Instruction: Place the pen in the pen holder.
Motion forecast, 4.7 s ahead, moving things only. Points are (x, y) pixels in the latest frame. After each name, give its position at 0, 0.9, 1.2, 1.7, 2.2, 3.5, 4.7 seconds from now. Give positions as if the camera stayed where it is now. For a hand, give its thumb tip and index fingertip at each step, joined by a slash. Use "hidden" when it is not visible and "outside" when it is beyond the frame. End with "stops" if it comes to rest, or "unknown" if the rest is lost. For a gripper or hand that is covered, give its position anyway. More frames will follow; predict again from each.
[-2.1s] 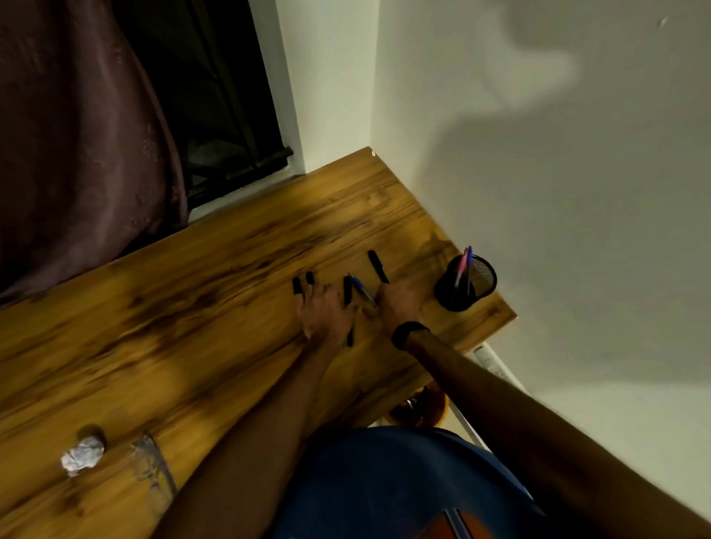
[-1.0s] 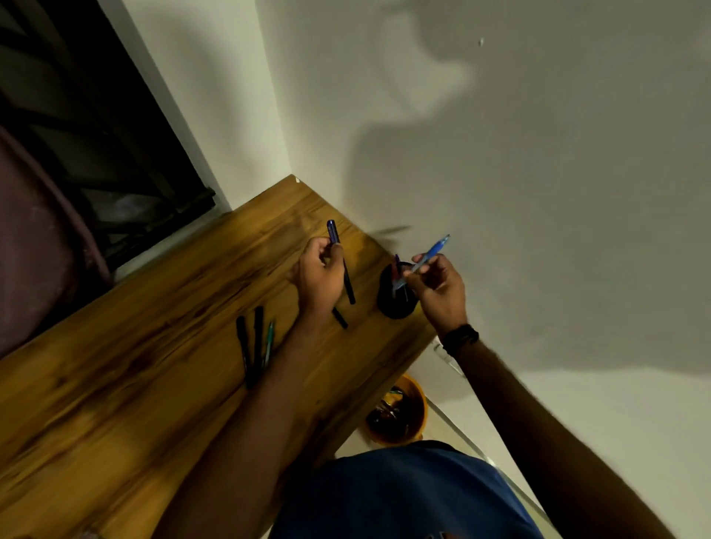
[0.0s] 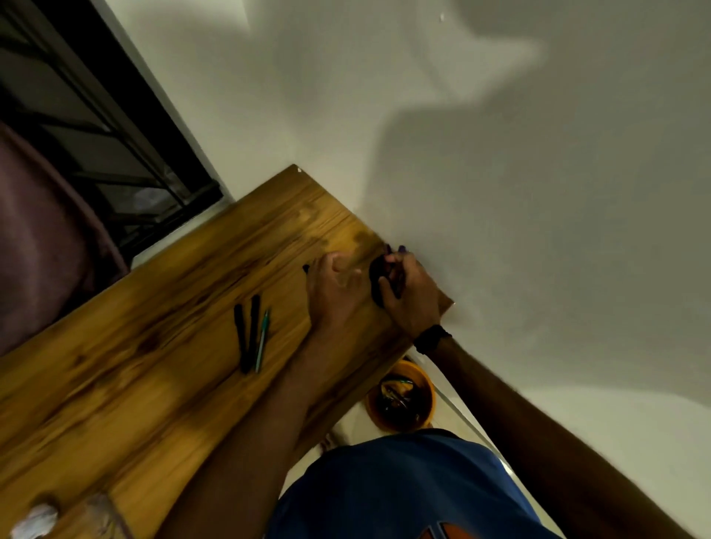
dark blue capped pen: (383, 248) (400, 268) (400, 268) (400, 268) (400, 268) (400, 268) hidden
black capped pen: (307, 270) (304, 302) (307, 296) (404, 231) (423, 235) (405, 264) hidden
green pen: (262, 340) (263, 328) (284, 302) (338, 252) (376, 244) (388, 267) hidden
black capped pen: (253, 329) (253, 329) (253, 329) (253, 329) (253, 329) (246, 327) (411, 253)
black capped pen: (241, 337) (241, 337) (241, 337) (241, 337) (241, 337) (229, 337) (347, 236)
left hand: (360, 272)/(346, 260) (271, 338)/(261, 333) (281, 309)/(280, 311) (338, 253)/(344, 258) (379, 248)/(376, 249) (238, 340)/(231, 354) (358, 251)/(354, 249)
right hand: (383, 279)/(390, 262) (309, 320)/(315, 307) (317, 310)/(317, 301) (406, 237)/(401, 238) (411, 240)/(421, 221) (238, 321)/(265, 308) (401, 260)/(407, 264)

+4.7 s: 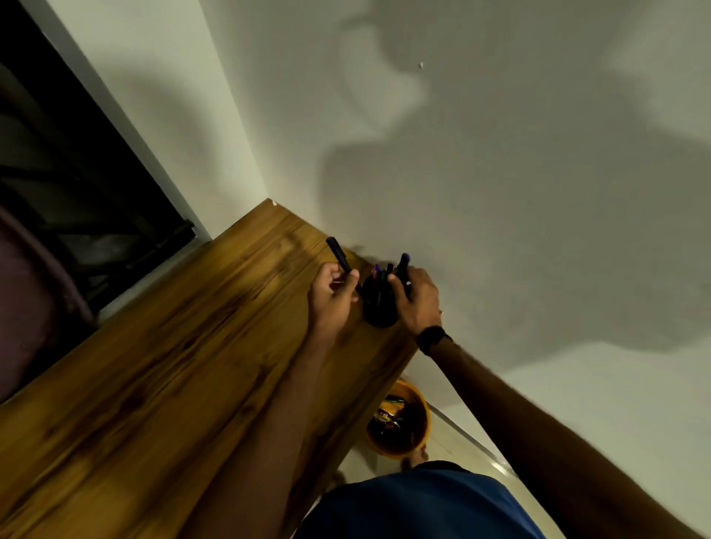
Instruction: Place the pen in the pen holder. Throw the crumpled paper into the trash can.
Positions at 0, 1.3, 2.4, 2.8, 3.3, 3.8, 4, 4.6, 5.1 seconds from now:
black capped pen: (342, 261) hidden hidden hidden hidden hidden hidden hidden (377, 272)
crumpled paper ball: outside outside outside outside outside outside outside outside (426, 497)
crumpled paper ball: outside outside outside outside outside outside outside outside (433, 473)
crumpled paper ball: outside outside outside outside outside outside outside outside (415, 471)
crumpled paper ball: hidden outside outside outside outside outside outside outside (416, 491)
left hand: (353, 274)/(348, 273) (277, 503)/(232, 485) outside outside outside outside outside outside (387, 457)/(403, 465)
right hand: (393, 278)/(398, 282) (285, 481)/(268, 435) outside outside outside outside outside outside (411, 479)/(411, 472)

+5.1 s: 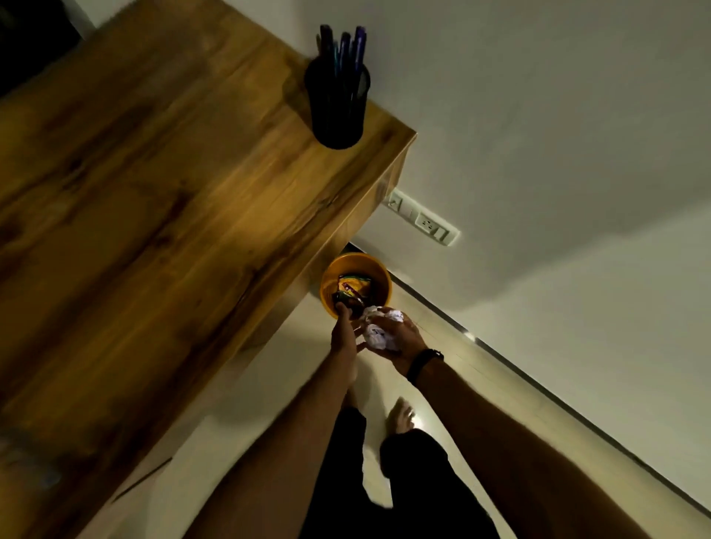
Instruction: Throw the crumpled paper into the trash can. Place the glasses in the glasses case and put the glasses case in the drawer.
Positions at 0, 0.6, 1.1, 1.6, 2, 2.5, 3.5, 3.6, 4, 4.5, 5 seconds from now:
crumpled paper ball: (384, 340) (361, 305) hidden hidden hidden hidden hidden hidden hidden hidden hidden
crumpled paper ball: (393, 318) (370, 290) hidden hidden hidden hidden hidden hidden hidden hidden hidden
crumpled paper ball: (373, 317) (360, 287) hidden hidden hidden hidden hidden hidden hidden hidden hidden
crumpled paper ball: (373, 336) (359, 295) hidden hidden hidden hidden hidden hidden hidden hidden hidden
clear-framed glasses: (28, 463) (28, 463) (28, 463) (28, 463) (28, 463) outside stops
red glasses case: hidden hidden hidden hidden hidden hidden hidden hidden (156, 527) (156, 527) outside
left hand: (343, 303)/(362, 314) (339, 298)/(343, 308) (365, 293)/(361, 300) (178, 415)/(182, 407) outside outside outside outside outside outside outside
right hand: (368, 322)/(370, 319) (372, 287)/(370, 292) (363, 281)/(361, 281) (184, 395)/(186, 384) (25, 489)/(54, 456) outside outside outside outside outside outside

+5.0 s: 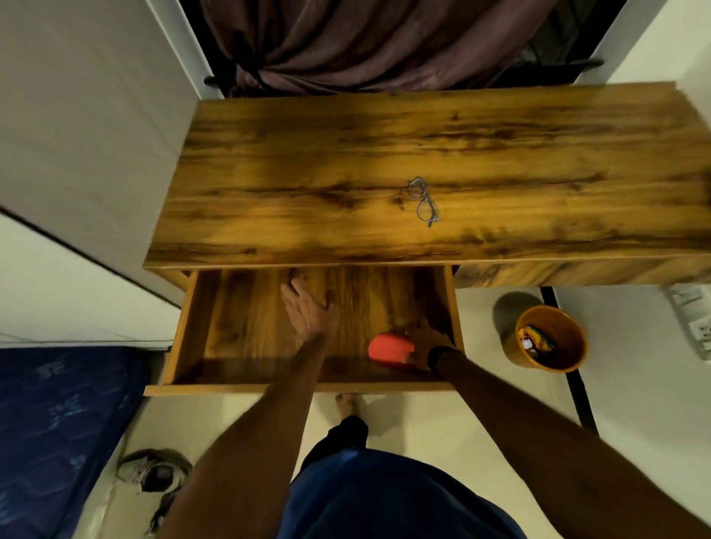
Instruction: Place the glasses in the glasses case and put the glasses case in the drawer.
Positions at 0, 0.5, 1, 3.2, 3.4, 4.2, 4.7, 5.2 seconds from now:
clear-framed glasses: (423, 201) (423, 201) (423, 201) (400, 267) (406, 269) (384, 289) (388, 288) (351, 220)
red glasses case: (397, 350) (389, 253) (391, 245) (373, 247) (373, 245) (354, 256) (358, 245) (360, 251)
left hand: (328, 294)/(302, 284) (362, 214)/(355, 204) (379, 244)/(371, 210) (362, 206)/(355, 210) (364, 204)/(359, 208) (341, 219)/(340, 215) (341, 206)/(339, 207) (347, 213)/(349, 220)
right hand: (407, 356)/(404, 325) (380, 238)/(386, 226) (390, 251)/(407, 213) (410, 249)/(422, 244) (404, 283)/(415, 266) (379, 299)/(393, 288) (392, 293)/(387, 291) (371, 224)/(361, 214)

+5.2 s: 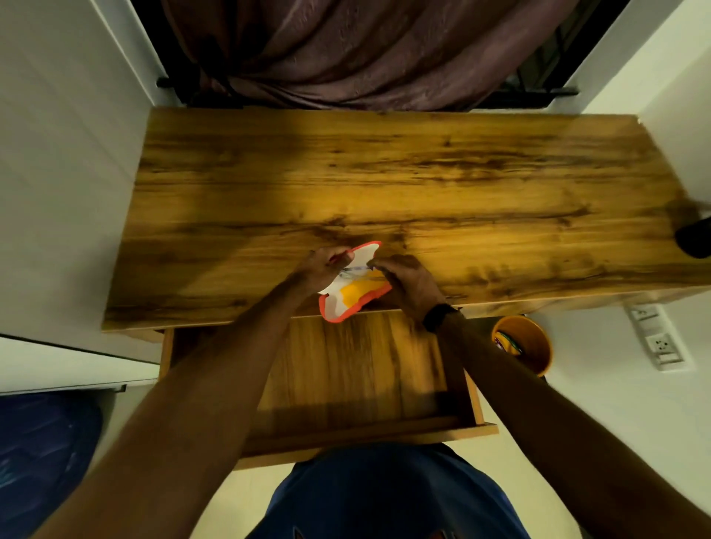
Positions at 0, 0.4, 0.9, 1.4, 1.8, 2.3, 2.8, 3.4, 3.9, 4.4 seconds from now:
clear-framed glasses: (361, 270) (346, 287) (351, 286) (357, 286) (360, 295) (359, 292) hidden hidden hidden hidden
red glasses case: (354, 284) (349, 286) (365, 290) (353, 295) (363, 288) (362, 285) (379, 278) (372, 281) (407, 346) (396, 396)
wooden drawer: (311, 452) (311, 452) (311, 452) (311, 452) (311, 452) (311, 452) (311, 452) (311, 452) (311, 452) (321, 439)
left hand: (352, 257)/(350, 260) (357, 260)/(356, 258) (361, 313)/(356, 266) (363, 287)/(358, 270) (370, 268)/(366, 269) (369, 259)/(366, 260) (386, 292)/(369, 259) (370, 298)/(360, 260) (406, 361)/(396, 322) (394, 424)/(378, 425)
right hand: (385, 276)/(372, 263) (357, 300)/(367, 265) (376, 302)/(376, 268) (379, 298)/(400, 271) (391, 293)/(381, 276) (392, 306)/(386, 285) (386, 298)/(390, 252) (383, 290)/(377, 261) (422, 357)/(410, 325) (440, 404)/(412, 386)

